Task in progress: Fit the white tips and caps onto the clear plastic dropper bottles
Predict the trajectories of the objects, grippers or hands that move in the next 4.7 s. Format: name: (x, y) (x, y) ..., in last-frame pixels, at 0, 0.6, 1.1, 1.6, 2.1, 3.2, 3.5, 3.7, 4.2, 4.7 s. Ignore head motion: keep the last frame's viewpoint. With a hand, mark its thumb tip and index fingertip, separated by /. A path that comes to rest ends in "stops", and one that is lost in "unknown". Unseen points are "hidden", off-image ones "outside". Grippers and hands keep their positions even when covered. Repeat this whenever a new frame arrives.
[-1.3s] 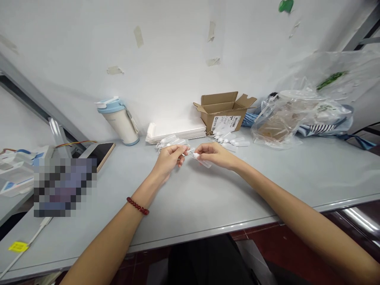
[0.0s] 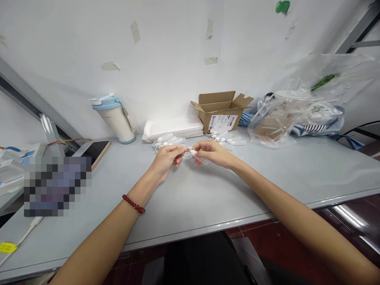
clear dropper bottle with white tip: (198, 156) (198, 157) (198, 156) (196, 152) (198, 156) (188, 148) (189, 148) (189, 150) (189, 150) hidden
clear dropper bottle with white tip: hidden hidden hidden hidden hidden (220, 143) (214, 143) (212, 141) (201, 146) (196, 149)
left hand: (188, 147)/(189, 152) (188, 148)/(189, 153) (192, 151)/(190, 159) (190, 149)/(188, 157) (191, 156)/(188, 163) (187, 152)/(186, 145) (189, 153)/(187, 145) (190, 154)/(187, 144) (185, 139)/(186, 143) (188, 145)/(188, 146)
right hand: (195, 155)/(192, 156) (195, 155)/(193, 157) (194, 157)/(195, 151) (194, 156)/(196, 148) (198, 152)/(197, 151) (223, 148)/(223, 146) (218, 146)/(216, 143) (213, 144)/(212, 143) (203, 150)/(202, 149) (196, 154)/(196, 153)

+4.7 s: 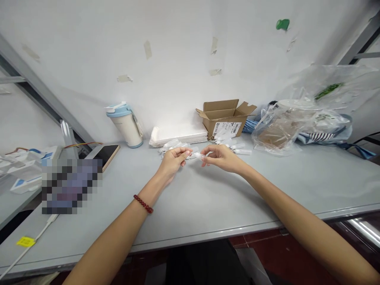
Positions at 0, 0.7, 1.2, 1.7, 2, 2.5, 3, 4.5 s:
left hand: (193, 152)/(193, 152) (191, 152)/(188, 150) (191, 152)/(189, 151) (195, 157)/(190, 155) (193, 157)/(189, 156) (194, 159)/(191, 154) (195, 158)/(193, 164) (196, 158)/(191, 167)

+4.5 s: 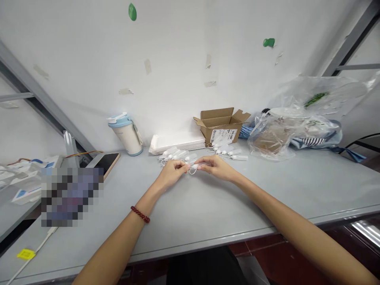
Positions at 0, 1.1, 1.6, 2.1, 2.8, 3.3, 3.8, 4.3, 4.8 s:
clear dropper bottle with white tip: (198, 166) (190, 164) (193, 163) (193, 163) hidden hidden hidden hidden hidden
clear dropper bottle with white tip: hidden (221, 145) (214, 145) (202, 154) (198, 156) (198, 155) (197, 157) (196, 157) (195, 162)
left hand: (194, 166)/(189, 174) (180, 160)/(183, 160) (188, 163)/(189, 161) (192, 161)/(191, 166) (189, 158)/(189, 161) (188, 158)/(189, 160) (189, 157)/(189, 160) (187, 157)/(189, 161) (188, 161)/(188, 166)
right hand: (196, 167)/(193, 167) (225, 147)/(218, 142) (218, 143)/(215, 141) (206, 150)/(205, 151) (202, 152)/(202, 154) (202, 153)/(202, 156) (202, 153)/(203, 156) (202, 154)/(203, 158) (199, 160)/(199, 165)

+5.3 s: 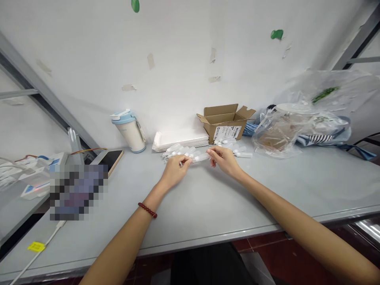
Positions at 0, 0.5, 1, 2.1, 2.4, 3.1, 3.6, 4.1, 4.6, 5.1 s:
clear dropper bottle with white tip: (201, 158) (182, 149) (181, 147) hidden hidden hidden hidden hidden hidden hidden
clear dropper bottle with white tip: hidden hidden (224, 147) (202, 158) (202, 160) (202, 161) (204, 163) (205, 163) (205, 164) (208, 165)
left hand: (191, 159)/(192, 163) (176, 152)/(177, 149) (170, 150)/(173, 148) (197, 159)/(198, 162) (196, 158)/(195, 158) (196, 160)/(195, 159) (199, 165)/(195, 163) (197, 158)/(197, 161) (200, 163)/(197, 170) (200, 165)/(197, 172)
right hand: (208, 149)/(208, 156) (228, 150)/(221, 144) (229, 150)/(221, 147) (206, 154)/(207, 162) (206, 154)/(209, 163) (206, 155)/(209, 165) (204, 160)/(209, 169) stops

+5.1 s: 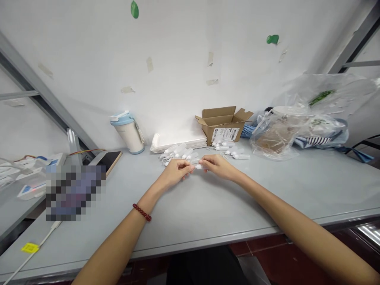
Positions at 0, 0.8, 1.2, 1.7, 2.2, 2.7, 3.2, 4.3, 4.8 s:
clear dropper bottle with white tip: (200, 166) (192, 172) (188, 173) stops
clear dropper bottle with white tip: hidden hidden (218, 139) (211, 143) (201, 156) (201, 156) (201, 157) (202, 157) (200, 163)
left hand: (196, 167)/(193, 173) (186, 166)/(180, 177) (187, 164)/(181, 176) (192, 173)/(190, 175) (190, 165)/(189, 161) (193, 166)/(190, 168) (193, 162)/(190, 164) (192, 163)/(191, 166) (193, 168)/(191, 171)
right hand: (199, 161)/(204, 171) (224, 142)/(219, 136) (220, 139)/(217, 140) (215, 145)/(211, 141) (207, 151)/(207, 158) (207, 151)/(211, 160) (207, 150)/(211, 161) (207, 151)/(213, 161) (203, 156)/(211, 166)

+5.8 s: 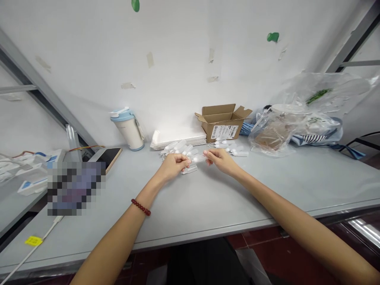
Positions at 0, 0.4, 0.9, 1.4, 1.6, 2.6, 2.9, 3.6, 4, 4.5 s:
clear dropper bottle with white tip: (199, 159) (191, 161) (193, 158) (193, 158) (193, 158) hidden hidden hidden hidden hidden
clear dropper bottle with white tip: hidden hidden hidden (224, 138) (222, 137) (198, 153) stops
left hand: (195, 161)/(190, 167) (183, 162)/(181, 167) (189, 171)/(183, 165) (188, 168)/(183, 167) (190, 166)/(184, 167) (189, 152)/(188, 158) (189, 153)/(187, 158) (191, 155)/(189, 161) (189, 151)/(189, 159) (193, 156)/(189, 164)
right hand: (203, 152)/(209, 165) (225, 144)/(220, 143) (226, 141)/(220, 136) (227, 139)/(222, 137) (224, 136)/(220, 134) (203, 150)/(201, 156) (203, 150)/(200, 156) (201, 153)/(199, 160) stops

